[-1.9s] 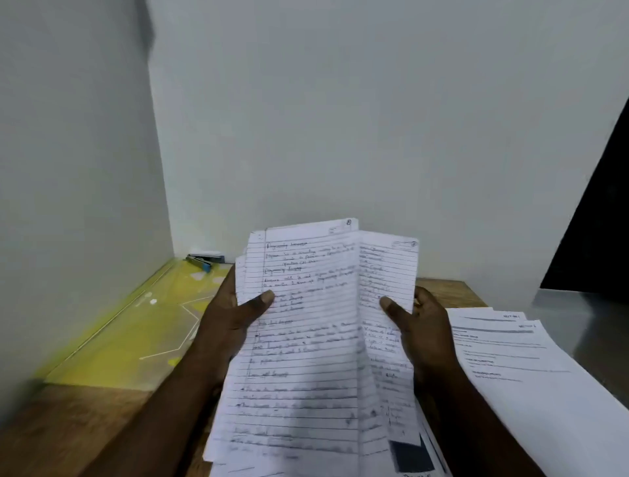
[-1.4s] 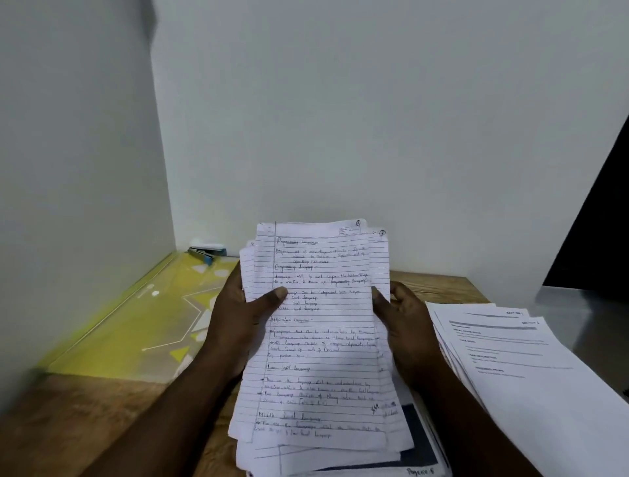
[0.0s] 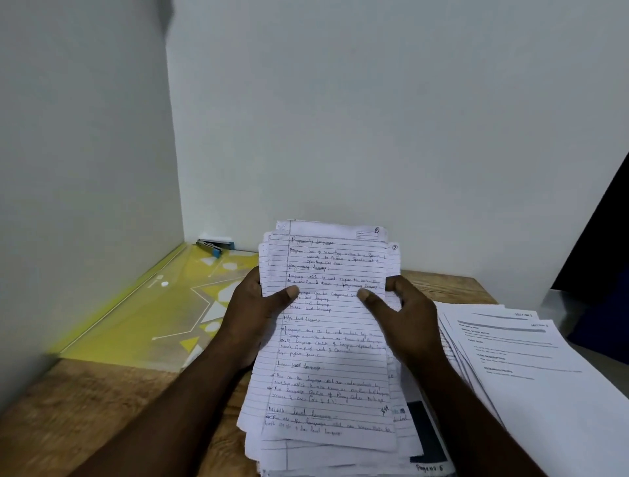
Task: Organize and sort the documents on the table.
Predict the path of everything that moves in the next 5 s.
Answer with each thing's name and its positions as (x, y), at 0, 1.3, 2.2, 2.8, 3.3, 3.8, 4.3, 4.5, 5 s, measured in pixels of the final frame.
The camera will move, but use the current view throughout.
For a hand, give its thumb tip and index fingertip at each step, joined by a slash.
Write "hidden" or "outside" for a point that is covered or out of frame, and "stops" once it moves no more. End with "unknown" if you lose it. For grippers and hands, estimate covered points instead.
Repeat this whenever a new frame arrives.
bunch of handwritten lined sheets: (329, 339) (322, 324) (333, 342) (343, 329) (347, 326) (349, 328) (327, 349) (332, 351) (334, 344)
left hand: (294, 294)/(289, 268) (275, 284)/(277, 269) (293, 288)/(286, 269) (281, 268)/(277, 262) (283, 282)/(276, 265) (283, 283)/(276, 267) (267, 293)/(246, 295) (278, 293)/(267, 303) (287, 272)/(294, 280)
right hand: (362, 291)/(372, 287) (443, 291)/(429, 300) (361, 308)/(373, 301) (392, 293)/(403, 292) (426, 289)/(424, 277) (424, 294)/(422, 277) (347, 316)/(350, 307) (353, 311)/(360, 301) (362, 301)/(370, 299)

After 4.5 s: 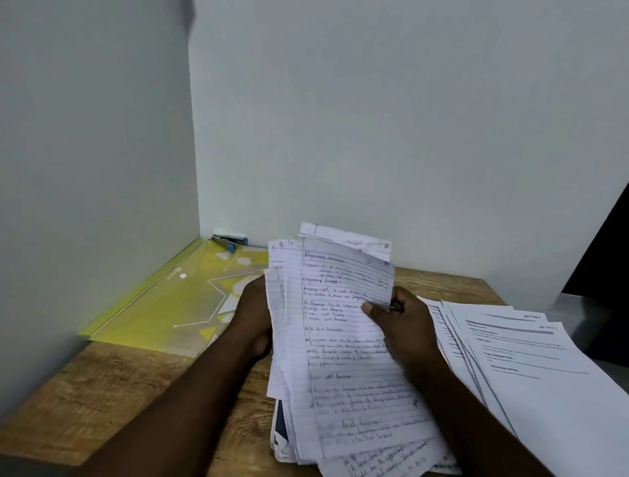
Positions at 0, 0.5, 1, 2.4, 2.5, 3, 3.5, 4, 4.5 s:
bunch of handwritten lined sheets: (342, 344) (344, 338) (336, 339) (345, 337) (342, 340) (349, 330) (349, 337) (342, 343) (345, 338)
left hand: (291, 287)/(282, 297) (301, 267)/(307, 275) (307, 290)/(306, 280) (309, 293)/(307, 273) (309, 284)/(307, 273) (291, 270)/(291, 269) (298, 273)/(294, 268) (303, 271)/(297, 271) (296, 274)/(294, 266)
right hand: (363, 307)/(370, 297) (372, 298)/(380, 296) (391, 280)/(381, 300) (383, 288)/(400, 275) (371, 298)/(393, 276) (472, 273)/(472, 263) (381, 296)/(386, 283) (370, 305)/(382, 305) (372, 305)/(382, 285)

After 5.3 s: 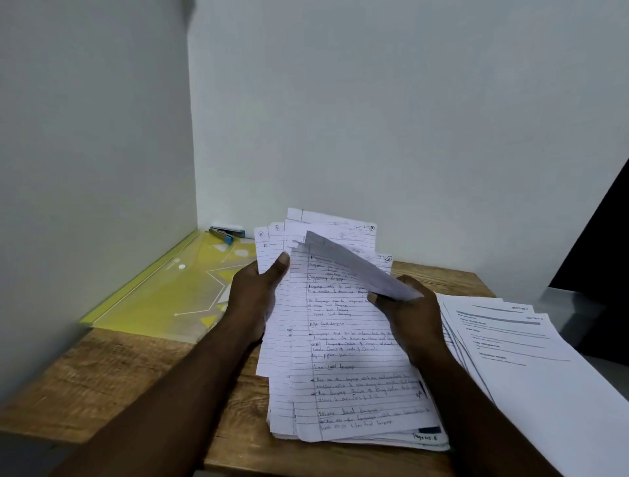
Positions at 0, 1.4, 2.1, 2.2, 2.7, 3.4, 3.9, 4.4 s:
left hand: (289, 251)/(289, 253) (289, 259)/(291, 255) (296, 264)/(283, 249) (298, 265)/(279, 245) (292, 262)/(292, 262) (301, 270)/(291, 280) (294, 263)/(289, 272) (286, 259)/(281, 274)
right hand: (369, 297)/(382, 293) (372, 293)/(380, 290) (378, 290)/(385, 280) (377, 292)/(388, 276) (383, 289)/(390, 290) (385, 293)/(386, 280) (383, 300)/(385, 283) (400, 323)/(388, 302)

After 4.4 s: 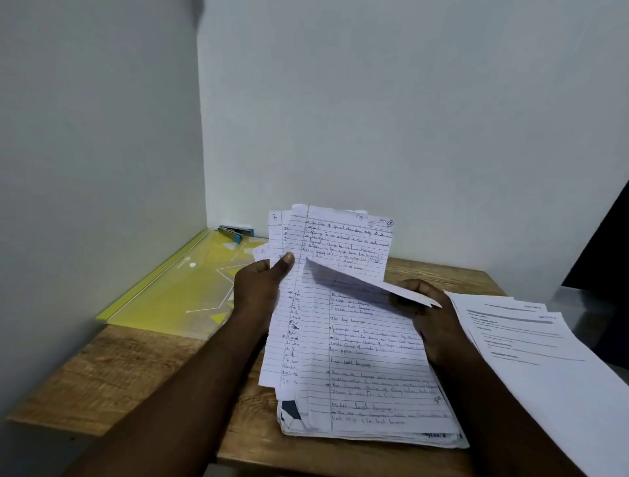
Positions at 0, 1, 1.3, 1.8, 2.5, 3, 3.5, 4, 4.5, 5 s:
bunch of handwritten lined sheets: (349, 325) (358, 326) (359, 328) (364, 317) (360, 330) (357, 326) (359, 330) (366, 324) stops
left hand: (295, 258)/(290, 272) (303, 256)/(309, 270) (304, 249)/(315, 277) (302, 277)/(299, 245) (308, 264)/(300, 255) (293, 251)/(299, 258) (290, 247)/(309, 253) (286, 261)/(273, 234) (310, 273)/(313, 272) (312, 264)/(320, 272)
right hand: (410, 322)/(397, 301) (387, 290)/(387, 276) (388, 286)/(395, 284) (410, 284)/(409, 271) (389, 291)/(396, 289) (389, 292)/(394, 276) (382, 294)/(386, 277) (399, 286)/(402, 274) (399, 283)/(399, 270) (391, 283)/(395, 269)

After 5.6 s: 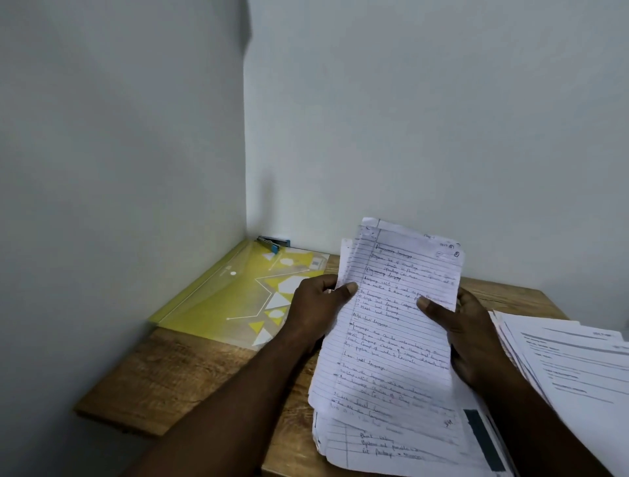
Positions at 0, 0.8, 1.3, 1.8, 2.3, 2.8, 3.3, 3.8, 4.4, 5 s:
bunch of handwritten lined sheets: (395, 339) (405, 342) (403, 342) (403, 337) (405, 336) (398, 337) (386, 331) (397, 314) (418, 252) (406, 253)
left hand: (357, 282)/(358, 286) (337, 278)/(333, 268) (343, 272)/(346, 267) (333, 263)/(341, 263) (344, 274)/(345, 263) (361, 291)/(364, 275) (352, 286)/(353, 267) (362, 293)/(366, 281) (372, 251)/(377, 239) (387, 286)/(387, 282)
right hand: (420, 303)/(428, 283) (434, 308)/(439, 288) (419, 306)/(423, 289) (430, 306)/(434, 286) (426, 306)/(431, 285) (416, 306)/(431, 282) (412, 295)/(417, 278) (422, 286)/(425, 272) (432, 271)/(449, 258) (410, 296)/(414, 285)

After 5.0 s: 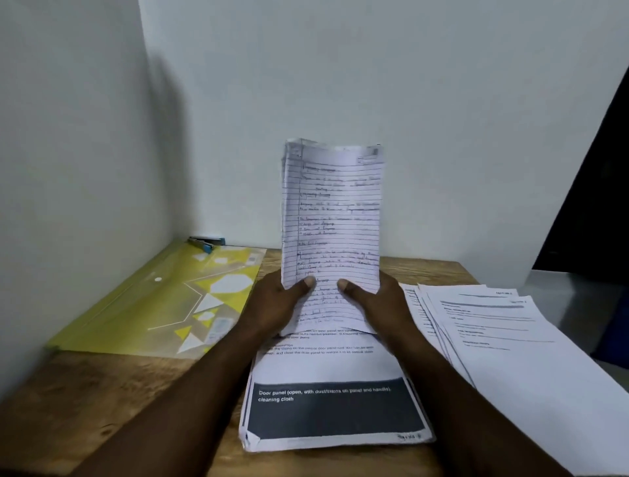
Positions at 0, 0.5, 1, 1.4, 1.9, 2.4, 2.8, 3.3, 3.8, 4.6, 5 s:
bunch of handwritten lined sheets: (331, 239) (334, 229) (328, 230) (327, 236) (329, 256) (325, 290) (324, 294) (336, 236) (330, 241) (334, 236) (328, 239)
left hand: (315, 273)/(316, 270) (320, 275)/(320, 266) (308, 269)/(310, 267) (307, 279)/(311, 268) (307, 279)/(314, 275) (299, 277)/(308, 274) (311, 275)/(313, 273) (298, 263)/(305, 250) (308, 278)/(310, 274) (307, 287)/(308, 278) (306, 284)/(310, 277)
right hand: (338, 281)/(342, 269) (341, 288)/(340, 275) (335, 293)/(337, 276) (347, 280)/(345, 269) (355, 278)/(349, 267) (352, 278)/(346, 267) (339, 286)/(337, 273) (361, 253)/(361, 245) (335, 284)/(337, 267) (333, 288)/(332, 276) (334, 291)/(335, 276)

